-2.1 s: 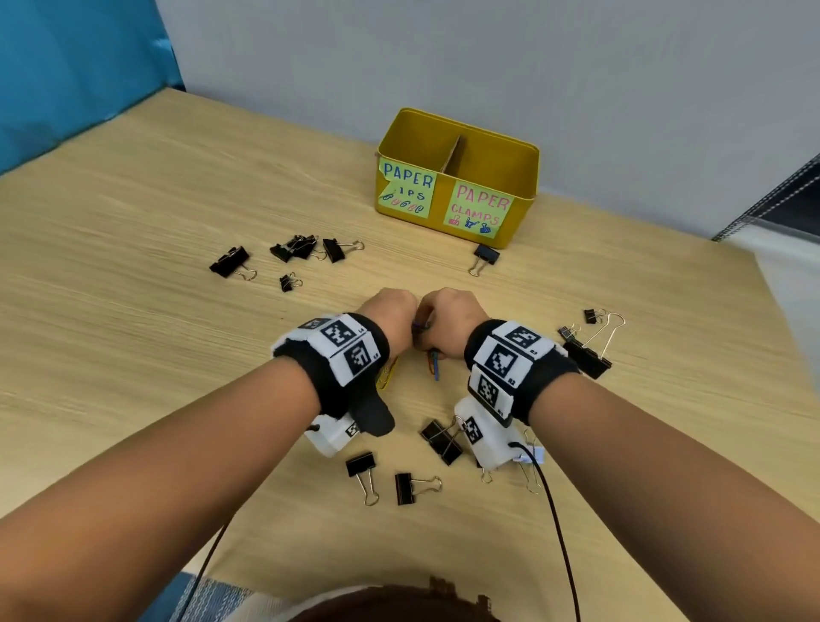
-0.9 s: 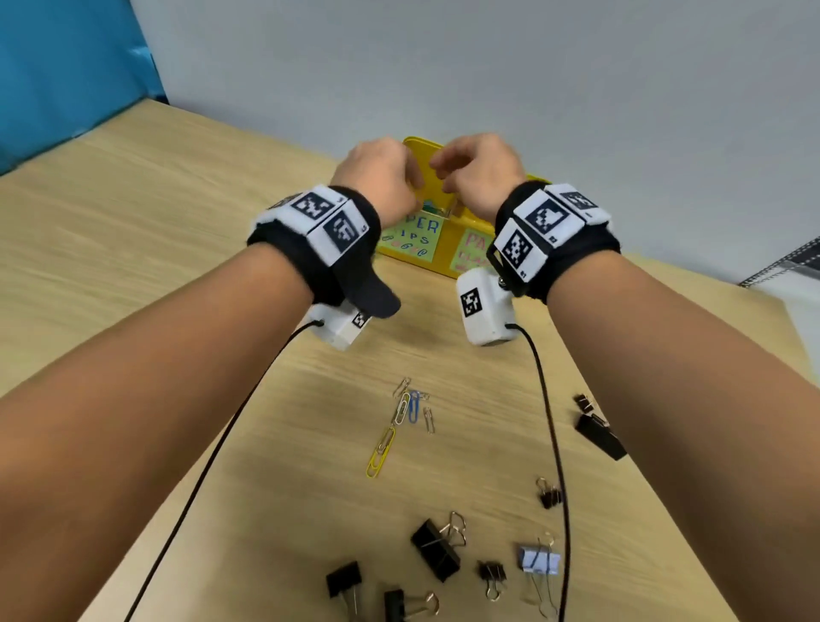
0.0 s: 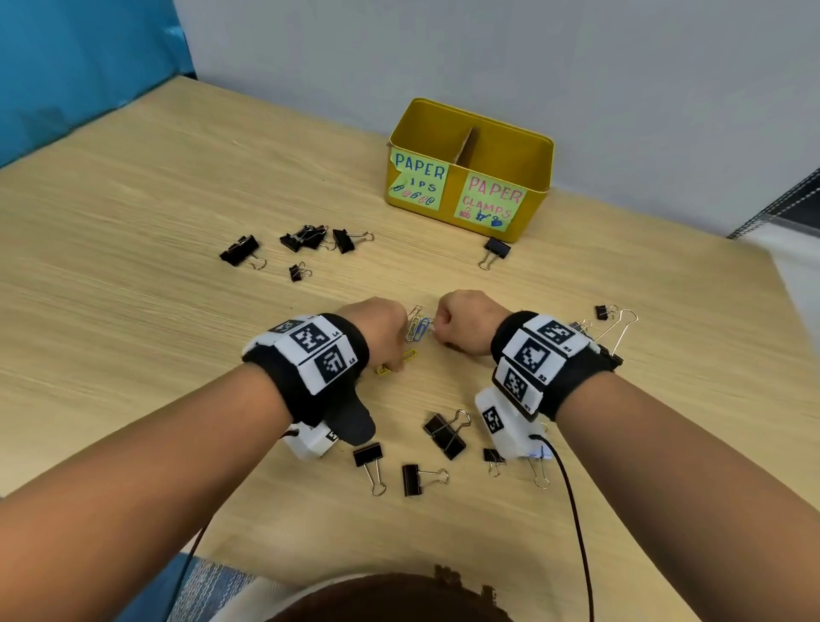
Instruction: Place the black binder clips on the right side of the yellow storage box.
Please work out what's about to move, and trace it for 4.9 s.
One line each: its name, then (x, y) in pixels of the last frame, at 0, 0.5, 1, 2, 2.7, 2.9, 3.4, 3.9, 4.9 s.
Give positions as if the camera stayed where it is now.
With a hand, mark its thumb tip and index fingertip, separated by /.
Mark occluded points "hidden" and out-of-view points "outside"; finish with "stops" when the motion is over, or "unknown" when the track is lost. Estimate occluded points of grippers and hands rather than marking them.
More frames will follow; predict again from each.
left hand: (401, 364)/(392, 350) (395, 299)/(411, 304) (379, 293)/(398, 295) (421, 317)/(421, 308) (428, 294)/(417, 295) (431, 319)/(421, 308) (412, 296)/(413, 281) (438, 278)/(427, 289) (431, 315)/(425, 315)
right hand: (442, 325)/(442, 334) (427, 322)/(439, 315) (425, 323)/(431, 303) (456, 294)/(447, 276) (468, 277)/(457, 285) (442, 293)/(463, 294) (447, 291)/(462, 297) (484, 273)/(470, 262) (469, 289)/(472, 300)

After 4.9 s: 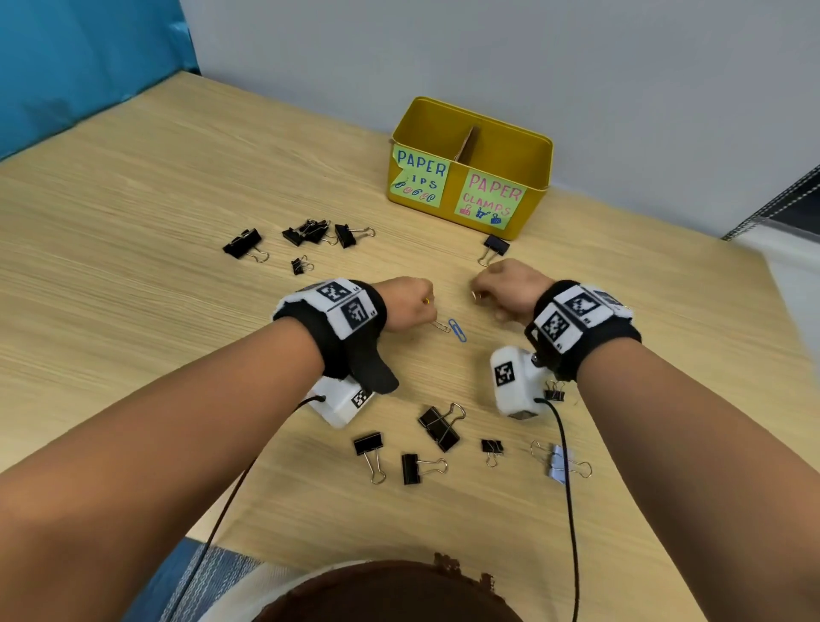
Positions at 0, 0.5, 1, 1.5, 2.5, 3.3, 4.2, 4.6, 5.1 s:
bunch of black binder clips: (306, 232) (306, 232) (306, 232) (306, 232) (306, 232) (327, 238) (407, 254) (507, 118) hidden
left hand: (432, 309)/(426, 309) (421, 299)/(442, 304) (441, 334)/(440, 322) (434, 238)/(433, 255) (344, 174)/(341, 148) (323, 256)/(307, 236) (360, 244)/(355, 241) (434, 133)/(431, 137) (502, 178)/(499, 153)
right hand: (469, 284)/(472, 296) (475, 266)/(477, 284) (452, 336)/(458, 328) (460, 237)/(473, 252) (374, 159)/(362, 141) (328, 246)/(320, 231) (395, 245)/(392, 249) (504, 108)/(498, 106) (538, 155)/(523, 154)

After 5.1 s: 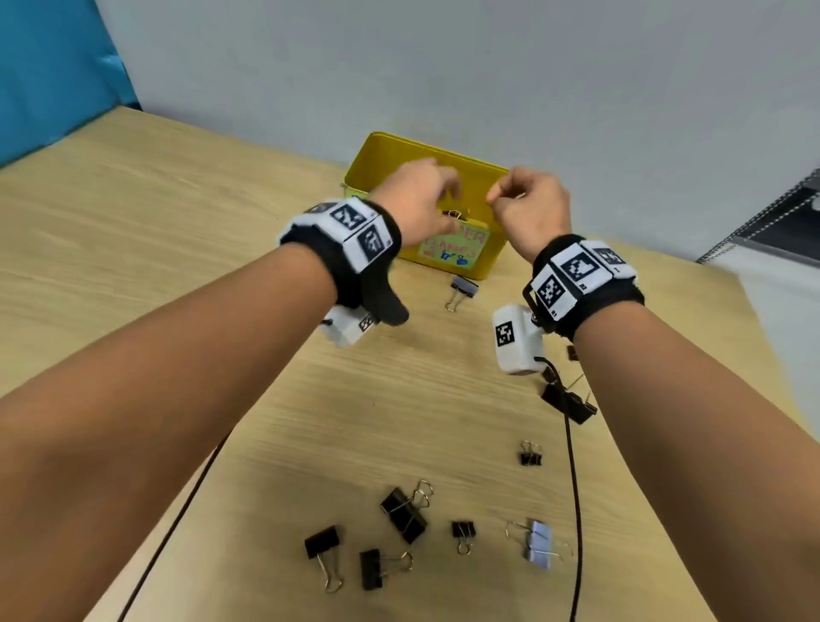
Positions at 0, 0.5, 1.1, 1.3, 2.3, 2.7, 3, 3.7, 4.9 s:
black binder clip: (464, 287) (460, 301) (487, 227) (486, 188) hidden hidden hidden hidden hidden
large black binder clip: (405, 514) (405, 514) (439, 284) (463, 188) hidden hidden hidden hidden hidden
black binder clip: (373, 568) (373, 568) (373, 568) (373, 568) (413, 533) (453, 535) hidden hidden hidden
small black binder clip: (464, 530) (464, 530) (464, 530) (464, 530) (464, 530) (464, 530) (483, 524) stops
large black binder clip: (569, 403) (569, 403) (569, 403) (569, 403) (541, 463) (529, 465) (519, 467) hidden hidden
small black binder clip: (549, 374) (549, 374) (549, 374) (549, 374) (534, 424) (528, 447) hidden hidden hidden
small black binder clip: (573, 353) (573, 353) (573, 353) (573, 353) (573, 353) (573, 353) (573, 353) (489, 330) hidden
left hand: (461, 225)/(458, 197) (396, 560)/(473, 477) (444, 303)/(448, 284) (470, 197)/(479, 162) (378, 546)/(424, 489) (432, 577)/(497, 498) (459, 540)/(490, 498) (417, 422)/(410, 397) (486, 526)/(499, 444)
right hand: (500, 197)/(483, 198) (463, 315)/(449, 293) (481, 214)/(469, 208) (500, 181)/(481, 154) (516, 429)/(515, 417) (503, 513)/(518, 412) (497, 490)/(501, 443) (493, 359)/(485, 361) (505, 425)/(501, 418)

